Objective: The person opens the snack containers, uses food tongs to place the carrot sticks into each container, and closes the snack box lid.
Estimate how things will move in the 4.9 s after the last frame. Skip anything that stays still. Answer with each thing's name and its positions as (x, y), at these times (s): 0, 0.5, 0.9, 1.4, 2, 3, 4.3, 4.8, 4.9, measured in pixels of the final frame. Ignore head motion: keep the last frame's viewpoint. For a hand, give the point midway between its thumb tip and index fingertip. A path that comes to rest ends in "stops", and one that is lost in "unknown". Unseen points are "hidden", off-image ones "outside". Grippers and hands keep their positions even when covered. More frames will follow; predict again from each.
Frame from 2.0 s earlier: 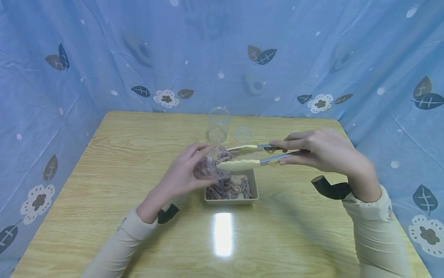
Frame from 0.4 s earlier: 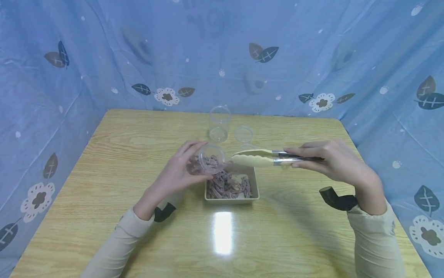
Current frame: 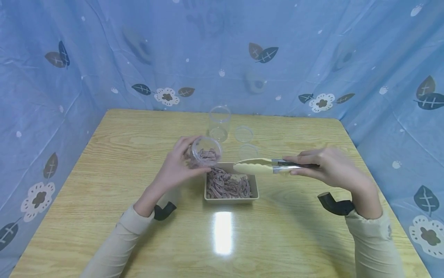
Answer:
cream-tipped metal food tongs: (275, 165) (267, 177) (266, 174) (268, 167) (278, 149) (281, 140) (280, 133) (274, 136) (273, 136)
clear plastic snack jar: (203, 153) (192, 144) (191, 138) (196, 136) (203, 143) (216, 144) stops
left hand: (206, 153) (189, 136) (187, 128) (196, 127) (205, 134) (217, 138) (202, 128) (205, 121) (207, 121)
right hand: (291, 168) (280, 178) (279, 174) (281, 166) (291, 152) (294, 144) (292, 139) (286, 141) (285, 141)

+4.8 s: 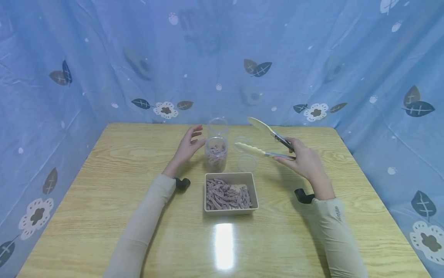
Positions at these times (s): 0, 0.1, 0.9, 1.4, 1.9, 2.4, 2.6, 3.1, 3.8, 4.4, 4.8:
cream-tipped metal food tongs: (271, 144) (270, 145) (269, 147) (270, 146) (270, 148) (269, 154) (267, 158) (262, 176) (255, 190) (251, 190) (247, 189)
clear plastic snack jar: (218, 130) (218, 130) (219, 130) (211, 133) (198, 133) (188, 138) (185, 141) (184, 155) (187, 176) (188, 185) (189, 185)
left hand: (204, 132) (205, 132) (215, 128) (209, 125) (196, 125) (186, 131) (184, 136) (184, 153) (185, 174) (189, 185) (192, 187)
right hand: (282, 149) (282, 149) (280, 151) (281, 151) (282, 154) (283, 161) (282, 166) (278, 182) (271, 196) (265, 194) (261, 196)

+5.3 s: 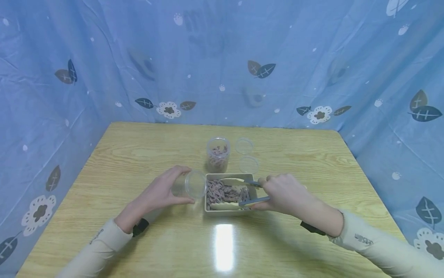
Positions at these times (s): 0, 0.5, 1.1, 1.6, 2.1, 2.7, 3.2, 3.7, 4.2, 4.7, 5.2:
cream-tipped metal food tongs: (243, 194) (244, 195) (249, 191) (251, 191) (240, 195) (241, 192) (245, 188) (247, 189) (256, 190) (265, 188) (265, 184)
clear plastic snack jar: (189, 185) (189, 185) (189, 183) (187, 185) (186, 184) (186, 185) (187, 184) (187, 182) (190, 182) (198, 183) (206, 181)
left hand: (193, 187) (193, 187) (191, 185) (190, 186) (191, 188) (191, 188) (190, 187) (191, 184) (195, 183) (204, 182) (213, 182)
right hand: (258, 199) (262, 201) (267, 198) (267, 198) (254, 204) (257, 202) (262, 197) (269, 197) (275, 197) (281, 192) (284, 188)

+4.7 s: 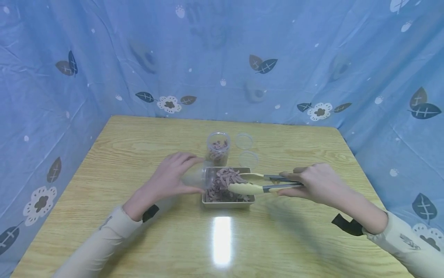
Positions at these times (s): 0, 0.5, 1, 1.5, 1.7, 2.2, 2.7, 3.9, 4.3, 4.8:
cream-tipped metal food tongs: (264, 183) (265, 179) (259, 179) (257, 178) (256, 178) (252, 177) (242, 178) (252, 175) (255, 177) (247, 174)
clear plastic snack jar: (198, 177) (207, 175) (210, 175) (209, 175) (209, 175) (209, 175) (216, 176) (208, 174) stops
left hand: (205, 176) (213, 176) (217, 177) (217, 177) (217, 178) (218, 178) (225, 181) (216, 177) stops
right hand: (281, 186) (283, 183) (276, 182) (275, 181) (274, 181) (268, 180) (257, 181) (269, 178) (273, 179) (264, 178)

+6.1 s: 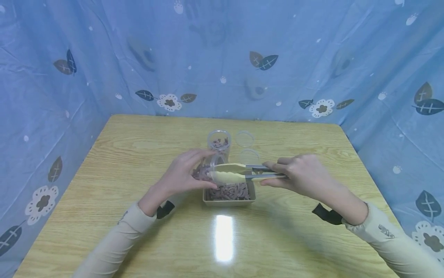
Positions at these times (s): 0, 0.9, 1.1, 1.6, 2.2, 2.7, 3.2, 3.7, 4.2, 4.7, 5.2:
cream-tipped metal food tongs: (247, 173) (265, 167) (263, 173) (254, 179) (248, 178) (239, 182) (240, 182) (241, 181) (243, 178) (251, 180) (262, 177)
clear plastic snack jar: (208, 170) (195, 157) (193, 158) (191, 161) (190, 168) (192, 169) (193, 168) (194, 168) stops
left hand: (216, 171) (197, 153) (194, 152) (191, 156) (191, 162) (193, 164) (195, 166) (198, 167) (199, 168) (198, 169) (202, 170)
right hand: (265, 176) (283, 172) (281, 176) (270, 181) (260, 179) (256, 186) (259, 190) (260, 185) (262, 182) (270, 186) (279, 181)

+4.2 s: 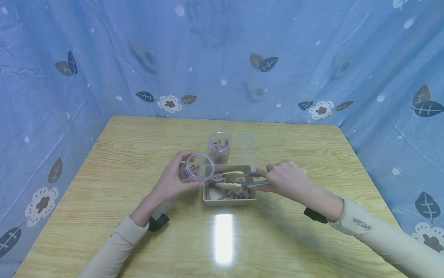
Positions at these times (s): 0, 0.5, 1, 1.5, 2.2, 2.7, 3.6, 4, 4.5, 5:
cream-tipped metal food tongs: (244, 179) (252, 181) (263, 178) (258, 176) (251, 169) (259, 159) (246, 157) (234, 163) (232, 164) (228, 165)
clear plastic snack jar: (196, 169) (194, 168) (197, 170) (207, 172) (205, 169) (193, 163) (191, 167) stops
left hand: (200, 169) (199, 170) (203, 171) (214, 174) (213, 171) (195, 160) (192, 160) (194, 161) stops
right hand: (263, 184) (271, 187) (280, 182) (276, 180) (268, 174) (276, 161) (253, 151) (238, 155) (235, 154) (232, 155)

